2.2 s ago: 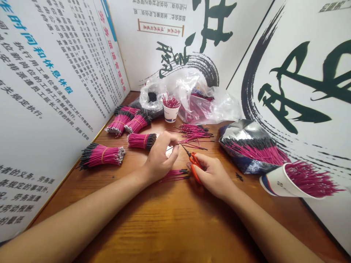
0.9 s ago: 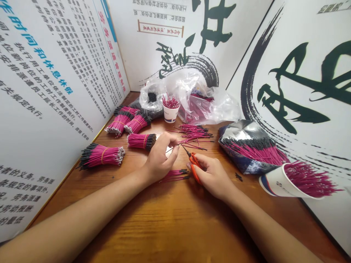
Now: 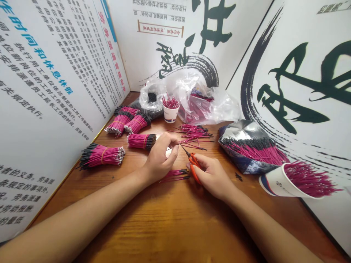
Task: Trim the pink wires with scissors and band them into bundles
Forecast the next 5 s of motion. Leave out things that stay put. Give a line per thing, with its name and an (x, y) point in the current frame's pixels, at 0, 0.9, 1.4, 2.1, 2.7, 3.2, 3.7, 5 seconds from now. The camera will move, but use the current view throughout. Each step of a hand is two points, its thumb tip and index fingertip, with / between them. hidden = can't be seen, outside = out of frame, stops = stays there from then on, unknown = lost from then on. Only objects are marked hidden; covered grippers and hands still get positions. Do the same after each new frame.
orange-handled scissors: (192, 160) (192, 160) (193, 160) (192, 160) (193, 159) (192, 160) (192, 160) (207, 148)
left hand: (177, 145)/(178, 148) (177, 145)/(178, 148) (176, 146)/(178, 148) (176, 145)/(179, 148) (176, 145)/(179, 148) (176, 144)/(179, 149) (176, 146)/(179, 150) (181, 162)/(182, 165)
right hand: (189, 165)/(194, 173) (189, 166)/(195, 173) (190, 165)/(196, 172) (189, 166)/(194, 173) (189, 164)/(195, 172) (189, 166)/(194, 173) (190, 166)/(195, 172) (206, 152)/(207, 153)

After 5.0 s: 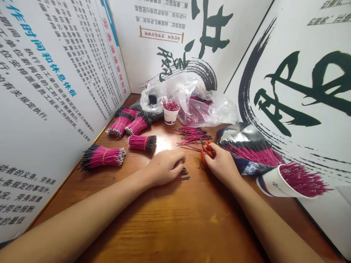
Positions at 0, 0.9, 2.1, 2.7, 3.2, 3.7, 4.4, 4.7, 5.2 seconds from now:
orange-handled scissors: (206, 150) (199, 157) (199, 157) (192, 162) stops
pink wire with black tip: hidden (186, 158) (185, 154) (176, 148) stops
left hand: (180, 163)/(182, 166) (182, 159)/(184, 157) (185, 156)/(187, 158) (178, 148)/(180, 150) stops
right hand: (205, 153)/(206, 155) (195, 162)/(196, 160) (192, 162)/(194, 164) (186, 166)/(194, 173) (187, 165)/(196, 173) stops

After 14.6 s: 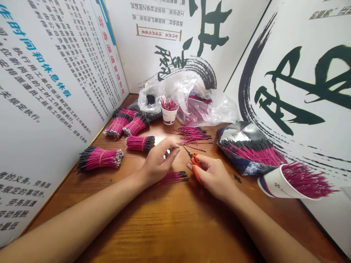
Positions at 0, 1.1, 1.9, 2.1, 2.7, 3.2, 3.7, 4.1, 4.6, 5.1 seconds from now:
orange-handled scissors: (194, 160) (192, 162) (206, 148) (207, 148) (206, 148) (206, 149) (197, 157) (193, 159) stops
pink wire with black tip: hidden hidden hidden hidden (190, 153) (188, 153) (186, 160) (184, 159) (178, 147) (173, 146)
left hand: (178, 150)/(177, 152) (178, 149)/(178, 152) (181, 162)/(178, 167) (178, 161)/(180, 165) (178, 163)/(181, 165) (180, 160)/(183, 157) (183, 160)/(182, 162) (181, 160)/(184, 162) (178, 149)/(182, 150) (175, 145)/(179, 146)
right hand: (188, 165)/(199, 174) (187, 167)/(195, 175) (207, 153)/(206, 153) (208, 155)/(208, 154) (204, 154)/(205, 154) (202, 154)/(204, 156) (192, 161)/(195, 162) (189, 164)/(190, 165) (187, 164)/(192, 170) (187, 164)/(192, 171)

